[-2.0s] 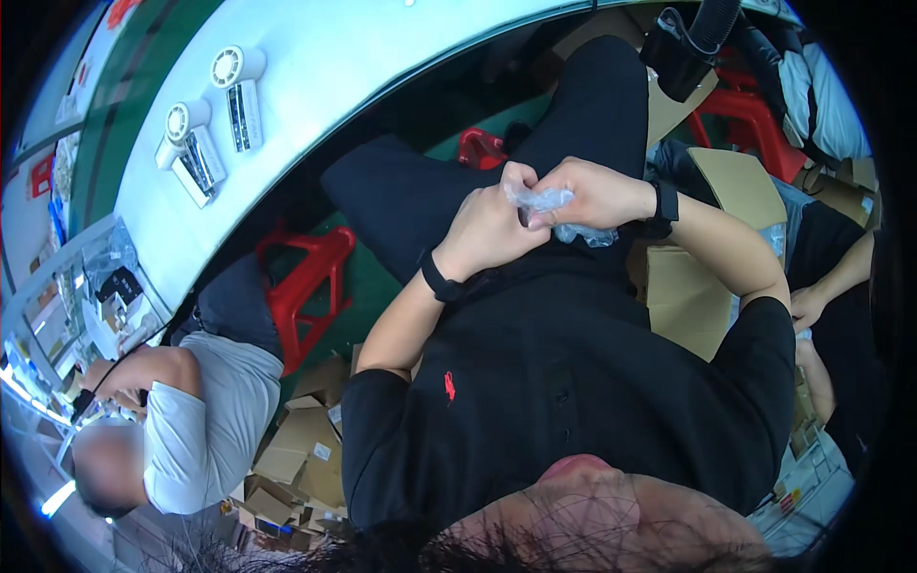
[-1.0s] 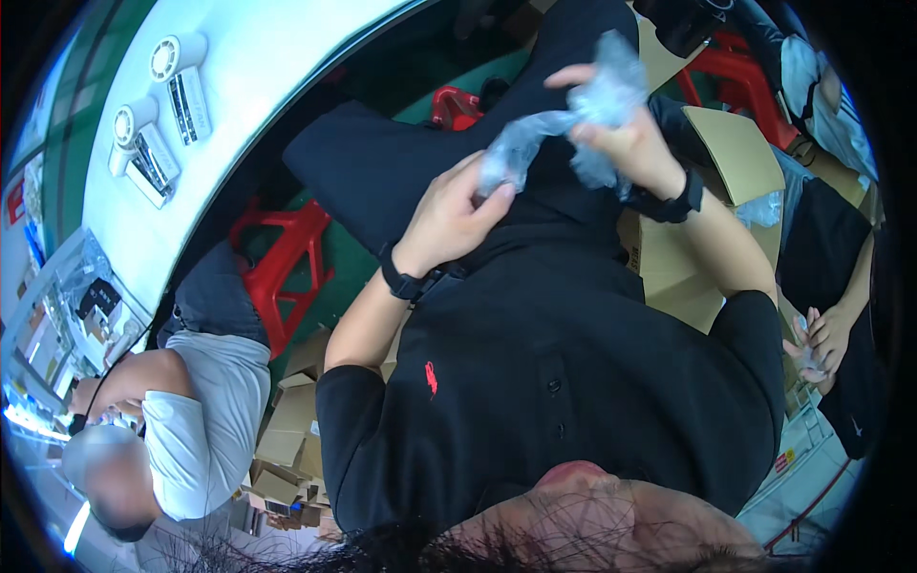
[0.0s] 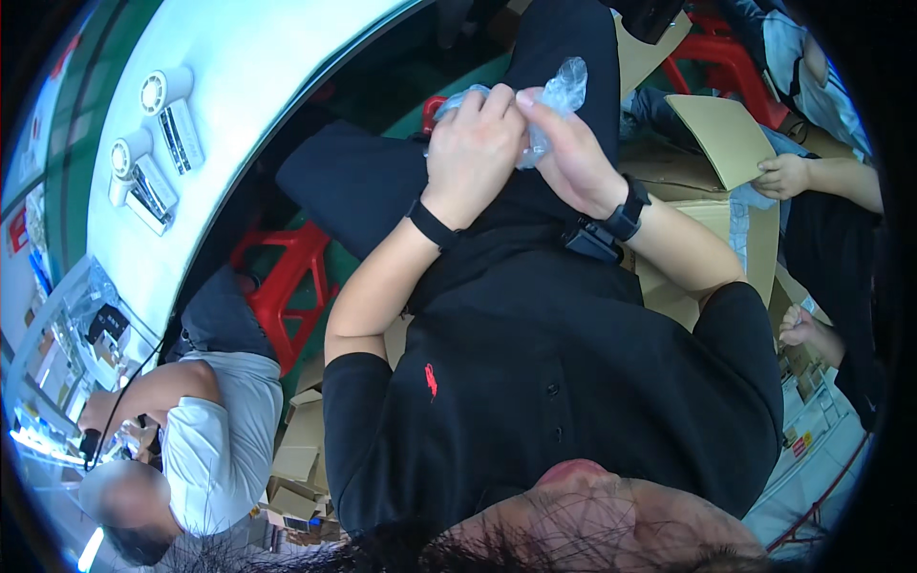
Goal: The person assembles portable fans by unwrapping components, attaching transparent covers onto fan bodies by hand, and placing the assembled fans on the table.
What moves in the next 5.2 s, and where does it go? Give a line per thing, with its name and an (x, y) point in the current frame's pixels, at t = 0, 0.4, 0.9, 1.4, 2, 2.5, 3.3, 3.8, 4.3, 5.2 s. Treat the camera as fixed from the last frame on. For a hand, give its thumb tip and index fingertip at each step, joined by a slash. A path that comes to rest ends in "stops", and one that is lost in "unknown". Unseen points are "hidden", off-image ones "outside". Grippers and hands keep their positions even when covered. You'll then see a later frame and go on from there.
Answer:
bunch of crumpled clear plastic bags: (552, 103) (590, 146) (576, 222) (726, 94) (740, 19) hidden (654, 61) (649, 63) (627, 90) (557, 114)
transparent fan handle cover: (458, 107) (541, 97) (603, 55) (593, 89) (602, 71) (517, 96) (464, 188) (460, 187) (484, 208) (512, 248)
white handheld fan body: hidden hidden hidden hidden hidden hidden (583, 134) (577, 145) (541, 166) (544, 236)
left hand: (528, 134)/(525, 120) (579, 116)/(560, 66) (633, 77)/(609, 33) (610, 108)/(600, 75) (627, 89)/(610, 69) (528, 96)/(528, 71) (449, 210)/(493, 150) (473, 200)/(497, 146) (498, 177)/(527, 163) (540, 254)/(524, 246)
right hand: (537, 86)/(518, 100) (576, 148)/(565, 160) (582, 238)/(569, 219) (714, 91)/(700, 72) unknown

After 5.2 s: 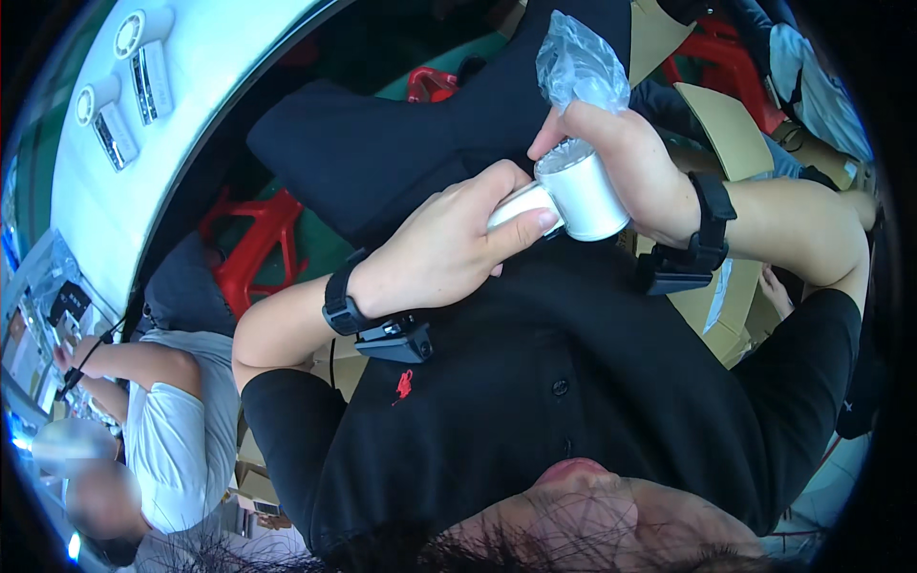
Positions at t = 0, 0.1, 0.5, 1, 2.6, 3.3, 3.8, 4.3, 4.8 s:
bunch of crumpled clear plastic bags: (582, 72) (588, 81) (643, 180) (547, 116) (552, 83) (574, 55) (578, 58) (594, 35) (588, 50)
transparent fan handle cover: (519, 212) (514, 214) (474, 241) (510, 250) (516, 223) (234, 199) (207, 172) (99, 207) (99, 207)
white handheld fan body: (556, 201) (552, 205) (522, 222) (541, 228) (544, 205) (206, 166) (183, 140) (88, 194) (88, 194)
left hand: (554, 220)/(529, 212) (549, 223)/(523, 214) (492, 189)/(515, 219) (535, 237)/(520, 247) (536, 219)/(534, 214) (186, 174)/(230, 120) (146, 170)/(197, 117) (84, 196)/(68, 210) unknown
right hand: (558, 119)/(536, 152) (560, 126)/(535, 157) (570, 173)/(528, 177) (531, 158)/(518, 186) (525, 100)/(523, 126) (545, 32)/(542, 42) (550, 35)/(547, 49) (555, 33)/(547, 54) (549, 54)/(543, 71)

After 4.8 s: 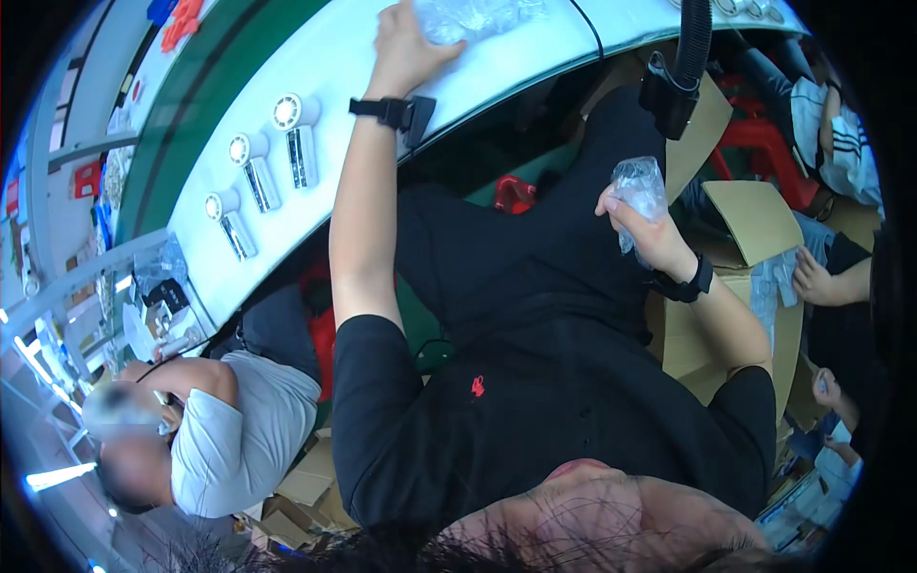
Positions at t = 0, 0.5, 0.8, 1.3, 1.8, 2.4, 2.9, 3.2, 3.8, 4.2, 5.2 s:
bunch of crumpled clear plastic bags: (638, 195) (589, 157) (572, 176) (600, 282) (709, 402) (743, 425) (702, 253) (719, 236) (762, 158) (708, 3) (767, 201)
transparent fan handle cover: (441, 20) (493, 188) (481, 252) (461, 232) (440, 238) (565, 158) (652, 210) (654, 212) (652, 191) (650, 188) (586, 204)
small clear plastic bag: (444, 20) (496, 186) (482, 251) (477, 231) (659, 409) (702, 442) hidden hidden hidden hidden hidden
white handheld fan body: hidden hidden hidden hidden hidden hidden hidden outside outside outside (738, 230)
left hand: (462, 40)/outside (472, 247)/(483, 120) (504, 270)/(464, 208) (505, 228)/(485, 198) (456, 246)/(458, 222) (577, 184)/(575, 160) (665, 264)/(667, 220) (654, 238)/(661, 196) (662, 206)/(663, 187) (665, 204)/(662, 182) (597, 234)/(609, 190)
right hand: (610, 200)/(606, 212) (541, 196)/(530, 172) (535, 223)/(527, 222) (556, 259)/(561, 249) (773, 431)/(781, 421) (777, 495)/(780, 484) (691, 255)/(698, 215) (713, 229)/(710, 217) (753, 129)/(744, 137) (689, 7)/(710, 3) (743, 273)/(709, 193)

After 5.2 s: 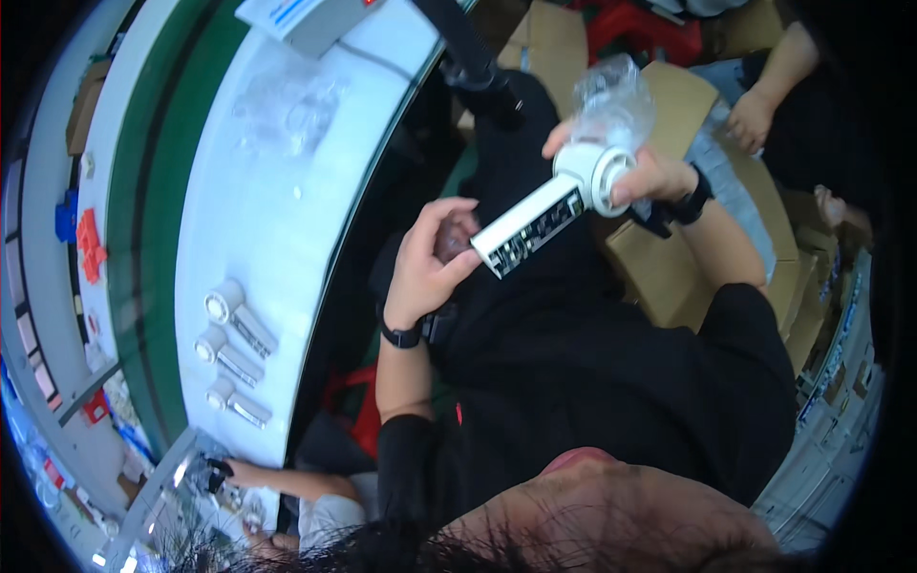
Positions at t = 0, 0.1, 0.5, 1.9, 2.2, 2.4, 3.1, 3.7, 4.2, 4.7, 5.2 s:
bunch of crumpled clear plastic bags: (613, 103) (598, 99) (559, 126) (558, 157) (597, 243) (568, 251) (514, 249) (509, 234) (494, 215) (489, 220) (498, 236)
transparent fan handle cover: (457, 236) (453, 251) (319, 323) (409, 302) (482, 318) (509, 325) (488, 328) (502, 339) (481, 321) (460, 350) (276, 405)
white handheld fan body: (556, 205) (536, 210) (470, 261) (446, 272) (500, 295) (512, 308) (478, 321) (504, 325) (481, 310) (458, 320) (261, 407)
left hand: (483, 255)/(470, 207) (483, 266)/(472, 215) (332, 290)/(353, 240) (369, 322)/(420, 269) (488, 315)/(512, 288) (530, 330)/(534, 311) (517, 328)/(500, 303) (529, 340)/(514, 341) (499, 309)/(514, 310) (467, 318)/(490, 307) (268, 396)/(258, 387)
right hand: (628, 201)/(556, 140) (607, 205)/(538, 145) (572, 218)/(504, 168) (546, 268)/(487, 193) (570, 305)/(505, 253) (549, 301)/(510, 271) (503, 272)/(488, 279) (506, 252)/(501, 284) (488, 240)/(485, 273) (471, 222)/(474, 246) (472, 229)/(476, 246)

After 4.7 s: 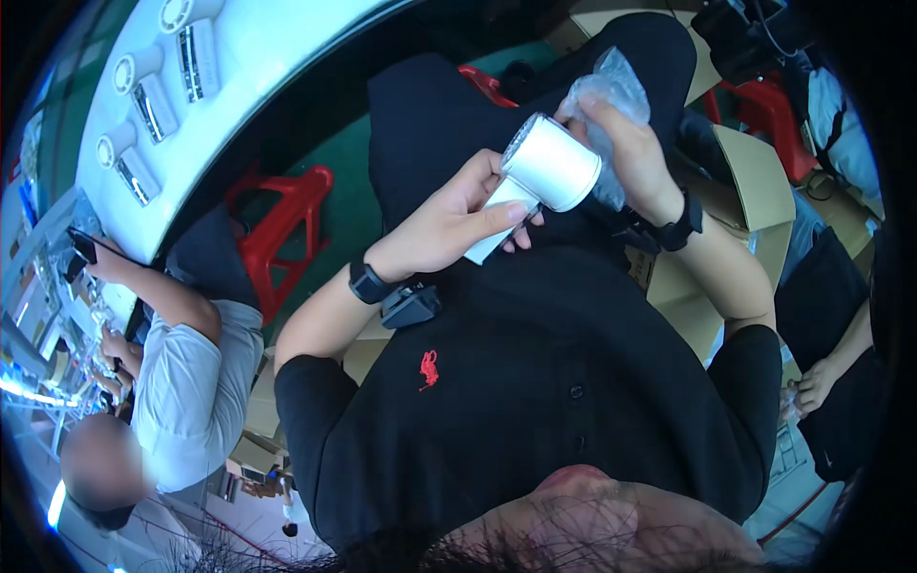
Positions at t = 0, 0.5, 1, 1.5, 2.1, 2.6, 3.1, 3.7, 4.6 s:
bunch of crumpled clear plastic bags: (608, 112) (581, 132) (576, 132) (568, 133) (566, 130) (588, 144) (573, 89) (621, 140) (851, 187)
transparent fan handle cover: (497, 222) (215, 140) (181, 130) (155, 124) (128, 121) (128, 130) stops
white handheld fan body: (530, 183) (180, 150) (129, 147) (168, 142) (134, 137) (135, 151) stops
transparent fan handle cover: hidden hidden hidden hidden hidden outside outside (325, 41) (633, 83)
small clear plastic bag: hidden hidden hidden hidden hidden outside outside (415, 58) hidden
left hand: (513, 189)/(534, 194) (171, 162)/(165, 147) (141, 133)/(110, 173) (174, 147)/(148, 167) (144, 127)/(123, 131) unknown
right hand: (590, 97)/(562, 121) (562, 104)/(547, 123) (558, 109)/(541, 123) (548, 111)/(532, 127) (545, 115)/(531, 130) (570, 133)/(551, 138) (524, 99)/(501, 63) (579, 102)/(571, 75) (853, 175)/(850, 160)

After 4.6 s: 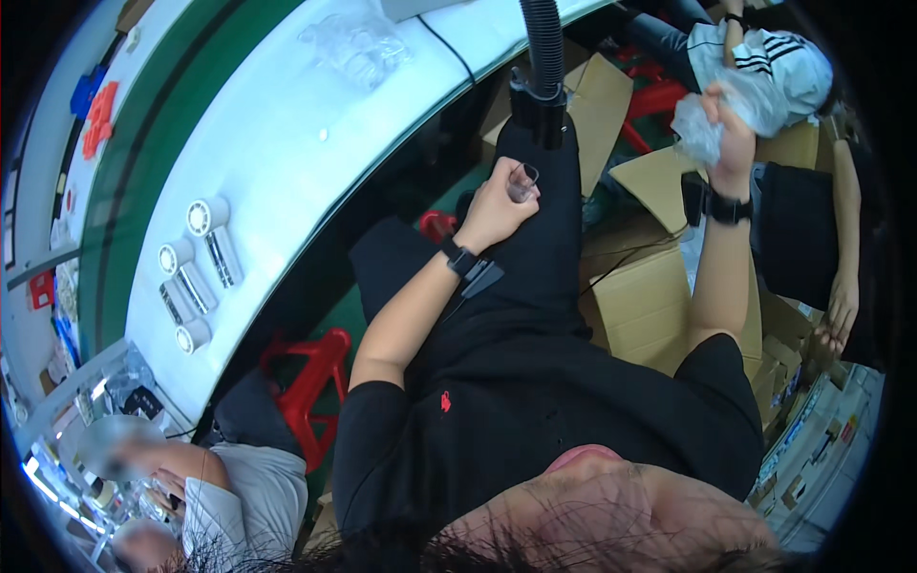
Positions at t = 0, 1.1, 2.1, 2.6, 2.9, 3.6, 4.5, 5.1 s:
bunch of crumpled clear plastic bags: (724, 115) (679, 49) (567, 190) (594, 192) (557, 231) (525, 265) (506, 277) (511, 261)
transparent fan handle cover: (521, 182) (437, 175) (375, 251) (472, 296) (484, 315) (490, 359) (496, 367) (463, 373)
white handheld fan body: hidden (658, 25) (487, 224) (512, 265) (505, 293) (518, 344) (518, 350) (486, 346)
left hand: (533, 195)/(524, 173) (433, 166)/(453, 158) (402, 264)/(385, 218) (453, 318)/(491, 279) (492, 321)/(501, 309) (510, 372)/(502, 347) (516, 372)/(510, 372) (484, 348)/(504, 365)
right hand: (719, 102)/(707, 93) (698, 26)/(656, 3) (563, 229)/(526, 181) (571, 269)/(525, 197) (542, 289)/(505, 254) (516, 285)/(502, 302) (504, 295)/(499, 323) (490, 304)/(482, 304)

